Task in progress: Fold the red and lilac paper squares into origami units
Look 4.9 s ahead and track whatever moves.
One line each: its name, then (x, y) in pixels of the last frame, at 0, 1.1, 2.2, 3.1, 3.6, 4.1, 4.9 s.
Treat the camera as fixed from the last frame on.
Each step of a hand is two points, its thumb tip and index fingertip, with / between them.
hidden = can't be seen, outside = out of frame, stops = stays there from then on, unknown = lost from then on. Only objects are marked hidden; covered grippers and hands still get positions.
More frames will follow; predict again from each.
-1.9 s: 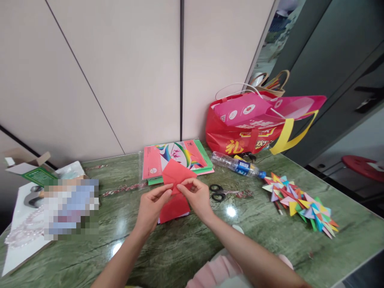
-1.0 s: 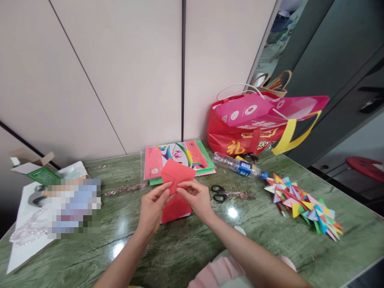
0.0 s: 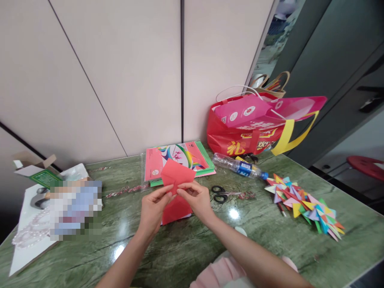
red origami paper: (177, 174) (176, 177) (178, 184) (178, 195) (180, 196) (181, 195) (172, 177)
left hand: (174, 194)/(173, 186) (174, 194)/(173, 187) (170, 198)/(171, 191) (173, 202)/(172, 184) (172, 199)/(171, 195) (171, 192)/(170, 186) (166, 189)/(167, 180)
right hand: (179, 190)/(178, 188) (179, 192)/(181, 189) (194, 175)/(193, 174) (176, 198)/(182, 178) (177, 194)/(179, 185) (176, 194)/(177, 189) (176, 197)/(177, 184)

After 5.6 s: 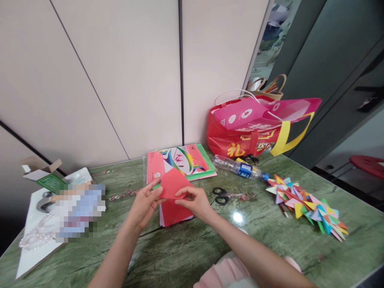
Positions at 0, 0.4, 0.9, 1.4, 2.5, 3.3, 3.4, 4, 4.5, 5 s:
red origami paper: (174, 184) (173, 184) (175, 181) (177, 180) (179, 181) (178, 181) (178, 181) (180, 182) stops
left hand: (165, 189)/(162, 176) (169, 191)/(164, 175) (172, 194)/(174, 187) (175, 198)/(176, 187) (175, 196)/(167, 182) (173, 193)/(175, 185) (173, 193)/(174, 183) (171, 193)/(172, 186) stops
right hand: (175, 202)/(175, 197) (175, 199)/(175, 197) (178, 194)/(179, 194) (179, 194)/(182, 192) (181, 191)/(184, 192) (180, 192)/(184, 191) (180, 191)/(184, 192) (178, 196)/(182, 192) (180, 193)/(186, 193) (181, 190)/(188, 191)

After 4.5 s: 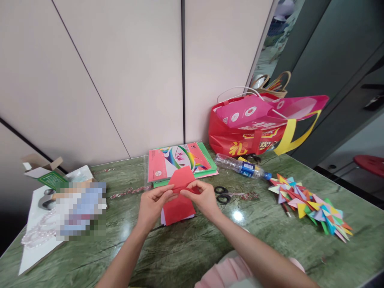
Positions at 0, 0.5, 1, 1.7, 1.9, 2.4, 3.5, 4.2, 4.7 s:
red origami paper: (182, 179) (183, 179) (182, 179) (183, 179) (183, 179) (181, 180) (182, 181) (171, 174) (184, 184)
left hand: (174, 191)/(175, 186) (174, 191)/(175, 186) (175, 193)/(174, 187) (174, 192)/(174, 188) (174, 192)/(173, 184) (176, 192)/(176, 184) (176, 192)/(176, 187) (166, 187)/(164, 185) (178, 193)/(179, 188)
right hand: (181, 191)/(187, 192) (183, 189)/(190, 190) (183, 189)/(190, 190) (184, 188)/(189, 192) (185, 188)/(191, 191) (185, 187)/(192, 180) (184, 192)/(189, 173) (190, 185)/(195, 173) (180, 195)/(179, 195)

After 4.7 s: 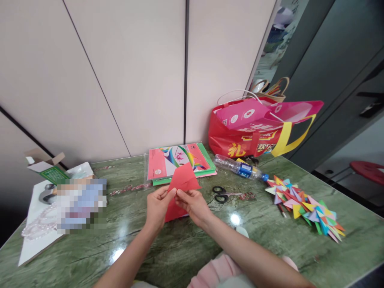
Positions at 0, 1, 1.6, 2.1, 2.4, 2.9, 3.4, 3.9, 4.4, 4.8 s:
red origami paper: (183, 181) (189, 174) (188, 176) (188, 176) (189, 175) (181, 178) (175, 189) (177, 203) (174, 204) (174, 206)
left hand: (177, 190)/(178, 185) (172, 185)/(172, 181) (176, 190)/(171, 183) (176, 189)/(169, 183) (174, 187)/(175, 183) (176, 189)/(173, 193) (167, 183)/(165, 184) (177, 191)/(177, 194) (174, 190)/(174, 193) (174, 191)/(175, 193)
right hand: (179, 191)/(178, 191) (184, 185)/(184, 185) (183, 186)/(184, 188) (181, 188)/(181, 189) (183, 187)/(182, 186) (184, 185)/(184, 184) (180, 191)/(178, 182) (181, 192)/(178, 190) (177, 195)/(174, 194) (177, 197)/(178, 197)

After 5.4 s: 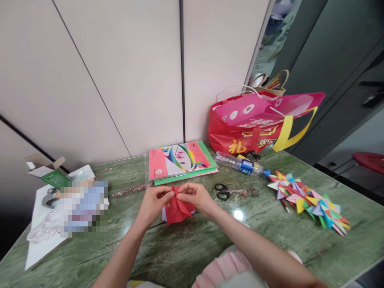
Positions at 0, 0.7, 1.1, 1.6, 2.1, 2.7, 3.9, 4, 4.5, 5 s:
left hand: (176, 193)/(179, 194) (177, 194)/(174, 191) (177, 194)/(175, 191) (177, 193)/(176, 192) (174, 191)/(174, 195) (177, 192)/(175, 199) (179, 192)/(176, 201) stops
right hand: (179, 197)/(179, 193) (178, 200)/(176, 194) (178, 204)/(178, 195) (176, 205)/(178, 197) (177, 206)/(178, 200) (177, 208)/(179, 202) (177, 205)/(180, 198) (176, 205)/(180, 197) (176, 200)/(179, 199) (180, 197)/(181, 200)

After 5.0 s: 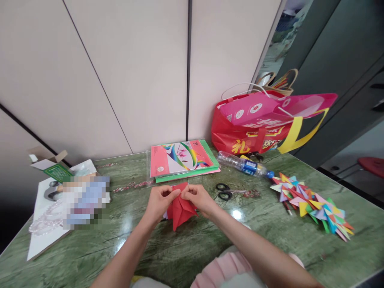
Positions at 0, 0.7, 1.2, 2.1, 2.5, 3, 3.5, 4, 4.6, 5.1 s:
red origami paper: (179, 206) (173, 197) (179, 204) (174, 197) (174, 196) (173, 196) (174, 197) stops
left hand: (181, 190)/(175, 200) (164, 183)/(158, 191) (177, 187)/(176, 196) (172, 183)/(174, 187) (173, 184)/(175, 183) (173, 183)/(175, 184) (175, 185)/(174, 192) (179, 191)/(179, 189) (175, 191)/(175, 189) (175, 191)/(177, 192)
right hand: (181, 196)/(182, 199) (184, 188)/(185, 190) (175, 201)/(180, 201) (179, 193)/(180, 186) (180, 192)/(180, 186) (178, 195)/(178, 189) (179, 192)/(178, 191) (180, 192)/(180, 188) (180, 194)/(180, 185) (178, 197)/(176, 190)

